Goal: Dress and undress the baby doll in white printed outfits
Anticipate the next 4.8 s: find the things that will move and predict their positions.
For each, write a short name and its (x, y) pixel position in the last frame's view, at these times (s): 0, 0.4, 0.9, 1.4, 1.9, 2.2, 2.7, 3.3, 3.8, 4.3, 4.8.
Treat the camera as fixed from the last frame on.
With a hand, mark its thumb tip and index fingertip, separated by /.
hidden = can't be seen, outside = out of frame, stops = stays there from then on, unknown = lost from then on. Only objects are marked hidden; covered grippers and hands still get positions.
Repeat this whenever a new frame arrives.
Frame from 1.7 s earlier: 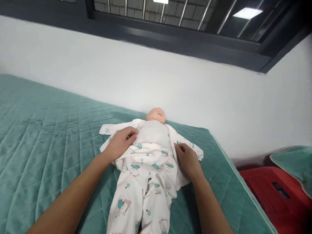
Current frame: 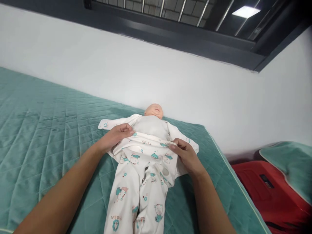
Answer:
white printed baby pants: (141, 177) (141, 178) (141, 177) (142, 175) (145, 175) (146, 176) (146, 176) (145, 176) (145, 177) (145, 171) (146, 172)
left hand: (134, 131)/(130, 134) (132, 137)/(129, 140) (128, 144)/(128, 141) (131, 145)/(136, 143) (133, 144)/(136, 141) (134, 140)/(134, 143) (134, 134)/(132, 140) (135, 131)/(136, 132) (147, 141)/(143, 140) (138, 122)/(134, 127) (137, 131)/(137, 132)
right hand: (170, 144)/(175, 150) (168, 156)/(170, 157) (170, 154)/(169, 151) (167, 153)/(168, 149) (169, 149)/(169, 145) (169, 151)/(169, 147) (167, 148)/(167, 147) (175, 143)/(174, 141) (159, 145)/(165, 143) (163, 138)/(164, 144) (166, 140)/(167, 141)

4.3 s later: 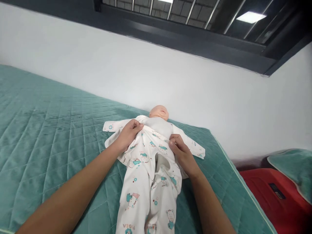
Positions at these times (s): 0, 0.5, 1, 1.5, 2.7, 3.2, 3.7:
left hand: (144, 124)/(139, 129) (143, 133)/(142, 134) (141, 128)/(138, 131) (140, 131)/(141, 133) (140, 139)/(140, 137) (144, 136)/(143, 132) unknown
right hand: (170, 141)/(171, 148) (173, 144)/(174, 145) (173, 139)/(173, 140) (173, 145)/(173, 148) (172, 156)/(172, 153) (172, 153)/(175, 152) (171, 151)/(172, 147)

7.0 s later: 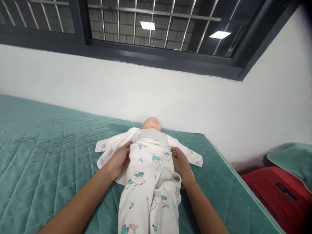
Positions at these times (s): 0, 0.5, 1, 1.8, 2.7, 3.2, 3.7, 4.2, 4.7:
white printed baby pants: (150, 185) (149, 183) (149, 182) (148, 171) (150, 174) (148, 180) (145, 188) (145, 191) (141, 205)
left hand: (140, 146)/(141, 144) (138, 140)/(145, 142) (148, 142)/(149, 140) (145, 129)/(144, 133) (142, 129)/(141, 132) unknown
right hand: (171, 154)/(167, 149) (170, 150)/(168, 146) (165, 147)/(165, 147) (164, 137)/(166, 145) (162, 132)/(162, 139) (165, 143)/(159, 137) outside/(147, 229) outside outside

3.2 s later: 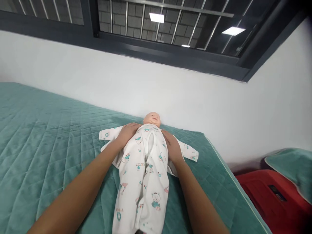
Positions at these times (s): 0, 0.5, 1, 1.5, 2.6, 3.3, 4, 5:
white printed baby pants: (145, 169) (142, 173) (142, 174) (137, 181) (142, 173) (140, 190) (141, 174) (140, 185)
right hand: (164, 137)/(159, 131) (147, 220)/(141, 204) outside/(134, 232) outside outside outside outside outside

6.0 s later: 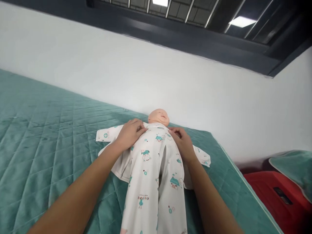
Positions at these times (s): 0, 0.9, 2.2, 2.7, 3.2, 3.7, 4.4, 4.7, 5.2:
white printed baby pants: (156, 175) (154, 179) (156, 191) (157, 198) stops
white printed baby shirt: (114, 135) (114, 135) (124, 145) (123, 147) (122, 149) (122, 148) (120, 149) (163, 141) (161, 156)
left hand: (145, 127)/(144, 131) (139, 129)/(143, 126) (142, 188)/(146, 176) (127, 184)/(138, 186) (108, 166)/(115, 156) (107, 158)/(102, 149) (103, 146)/(103, 147) (164, 164)/(153, 169) (162, 123)/(161, 127)
right hand: (170, 131)/(170, 133) (172, 132)/(169, 132) (176, 198)/(167, 201) (187, 201)/(183, 212) (208, 201)/(201, 191) (201, 179)/(203, 183) (213, 166)/(208, 154) (186, 179)/(174, 174) (172, 127)/(175, 135)

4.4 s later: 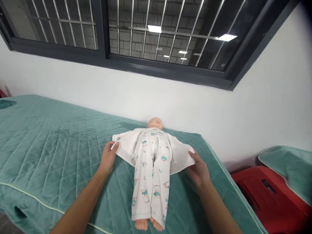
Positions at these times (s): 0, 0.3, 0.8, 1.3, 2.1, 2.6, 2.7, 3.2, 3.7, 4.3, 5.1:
white printed baby shirt: (130, 143) (154, 136) (156, 149) stops
left hand: (120, 141)/(119, 143) (153, 145)/(148, 149) (156, 127)/(155, 130) (156, 124)/(156, 126) (156, 127)/(157, 129) (157, 127)/(158, 129) (157, 127)/(158, 128) (157, 129)/(157, 129) (159, 128)/(159, 128) (157, 130)/(158, 126) (156, 129)/(161, 129)
right hand: (187, 151)/(186, 145) (165, 153)/(159, 151) (164, 130)/(166, 135) (164, 126)/(164, 131) (159, 129)/(158, 130) (160, 129)/(159, 131) (159, 129)/(157, 129) (157, 130)/(157, 130) (156, 133)/(157, 131) (156, 132)/(156, 128) (159, 130)/(158, 131)

